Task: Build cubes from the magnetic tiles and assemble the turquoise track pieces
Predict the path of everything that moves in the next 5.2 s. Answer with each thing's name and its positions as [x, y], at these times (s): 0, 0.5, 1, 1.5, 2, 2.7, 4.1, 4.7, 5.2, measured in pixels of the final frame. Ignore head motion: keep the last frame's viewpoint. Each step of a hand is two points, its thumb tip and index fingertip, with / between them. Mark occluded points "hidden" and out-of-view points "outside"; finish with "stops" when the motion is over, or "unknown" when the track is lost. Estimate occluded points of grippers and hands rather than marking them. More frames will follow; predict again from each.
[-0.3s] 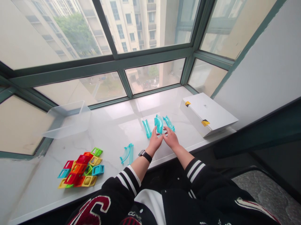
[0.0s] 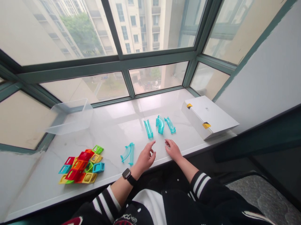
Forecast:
straight turquoise track piece: [132, 154] [132, 154] [132, 154] [135, 154] [140, 151] [147, 147] [138, 149] [136, 155] [139, 151]
left hand: [154, 152]/[155, 141] [122, 163]/[118, 153] [125, 164]/[126, 158] [125, 165]/[127, 159] [125, 165]/[127, 159] [126, 165]/[126, 159] [142, 167]/[141, 158] [137, 160]/[136, 160] [141, 161]/[138, 159]
right hand: [167, 146]/[164, 140] [166, 148]/[163, 144] [158, 152]/[155, 147] [136, 167]/[132, 161] [145, 159]/[142, 157] [154, 154]/[154, 151] [144, 162]/[144, 154] [142, 165]/[135, 160] [145, 160]/[143, 157]

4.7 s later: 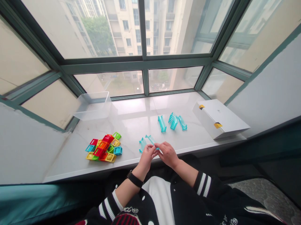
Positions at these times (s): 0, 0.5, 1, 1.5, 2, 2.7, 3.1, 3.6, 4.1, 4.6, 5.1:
straight turquoise track piece: [152, 142] [155, 140] [157, 137] [162, 121] stops
left hand: [155, 145]/[152, 147] [158, 147]/[154, 146] [160, 146]/[156, 144] [166, 132]/[163, 127] [166, 130]/[162, 126] [166, 131]/[162, 126] [165, 132]/[160, 127] [165, 133]/[161, 127] [166, 133]/[161, 127] [162, 134]/[158, 128] [141, 150]/[136, 144]
right hand: [158, 151]/[153, 145] [161, 147]/[159, 144] [163, 147]/[160, 145] [168, 128]/[165, 126] [167, 127]/[164, 125] [166, 128]/[164, 124] [167, 131]/[167, 124] [167, 132]/[166, 125] [166, 131]/[166, 125] [167, 133]/[167, 126] [167, 138]/[167, 130]

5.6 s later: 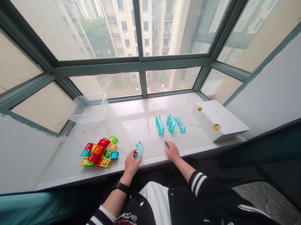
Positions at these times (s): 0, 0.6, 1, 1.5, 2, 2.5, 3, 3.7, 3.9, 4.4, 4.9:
smooth turquoise curved track piece: [140, 149] [149, 143] [151, 142] [150, 144] [151, 145] [167, 137] [179, 121] [176, 120] stops
left hand: [141, 156]/[137, 151] [147, 154]/[145, 147] [150, 153]/[148, 148] [150, 153]/[147, 147] [151, 152]/[148, 147] [148, 150]/[148, 144] stops
right hand: [167, 148]/[164, 142] [150, 159]/[146, 150] [154, 155]/[151, 149] [155, 156]/[151, 153] [157, 155]/[155, 154] [173, 147]/[171, 146] [182, 130]/[181, 129] [176, 125]/[175, 124] stops

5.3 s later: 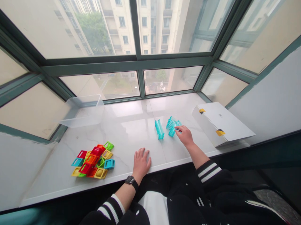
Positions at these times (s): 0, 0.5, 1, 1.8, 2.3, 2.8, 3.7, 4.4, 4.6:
pile of colorful magnetic tiles: [93, 161] [93, 161] [93, 161] [95, 163] [98, 160] [110, 157] [134, 151] stops
blue square magnetic tile: [110, 164] [110, 164] [110, 164] [110, 164] [113, 162] [126, 157] [150, 149] stops
yellow square magnetic tile: [100, 173] [100, 173] [100, 173] [100, 173] [103, 172] [117, 168] [146, 160] [146, 165] [146, 165]
right hand: [176, 130]/[174, 129] [178, 141]/[177, 136] [169, 154]/[167, 153] stops

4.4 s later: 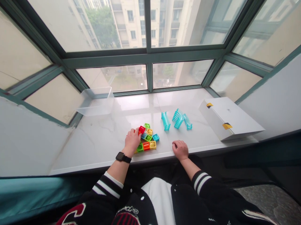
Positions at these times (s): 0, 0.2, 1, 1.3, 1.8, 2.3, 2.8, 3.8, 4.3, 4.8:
blue square magnetic tile: [156, 137] [156, 137] [156, 137] [155, 139] [168, 141] [164, 143] [160, 142] [169, 137] [184, 134] [181, 133]
left hand: [140, 134]/[139, 130] [140, 135]/[139, 131] [152, 146]/[154, 141] [152, 147]/[153, 142] [154, 150]/[154, 144] [158, 151]/[156, 141] [159, 145]/[159, 141] [157, 145]/[159, 140] [155, 147]/[157, 145] [154, 147]/[157, 145]
right hand: [175, 144]/[173, 144] [175, 144]/[173, 144] [166, 144]/[163, 137] [158, 144]/[156, 140] [170, 143]/[172, 142] [165, 145]/[168, 144] [161, 145]/[163, 142] [168, 142]/[170, 136] [182, 137]/[185, 135] [180, 135]/[183, 134]

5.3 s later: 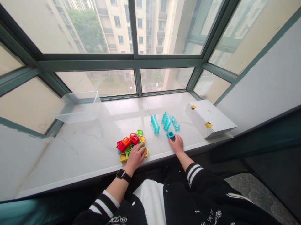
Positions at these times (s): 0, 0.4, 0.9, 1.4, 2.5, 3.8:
yellow square magnetic tile: [146, 152] [146, 152] [146, 152] [146, 152] [146, 152] [151, 146]
left hand: [145, 151]/[147, 148] [145, 151]/[148, 148] [145, 151]/[148, 148] [145, 151]/[147, 148] [144, 151]/[147, 146] [151, 151]/[148, 142]
right hand: [169, 138]/[173, 135] [169, 138]/[172, 136] [168, 138]/[172, 136] [168, 139]/[172, 137] [163, 148]/[164, 145] [154, 152]/[153, 145]

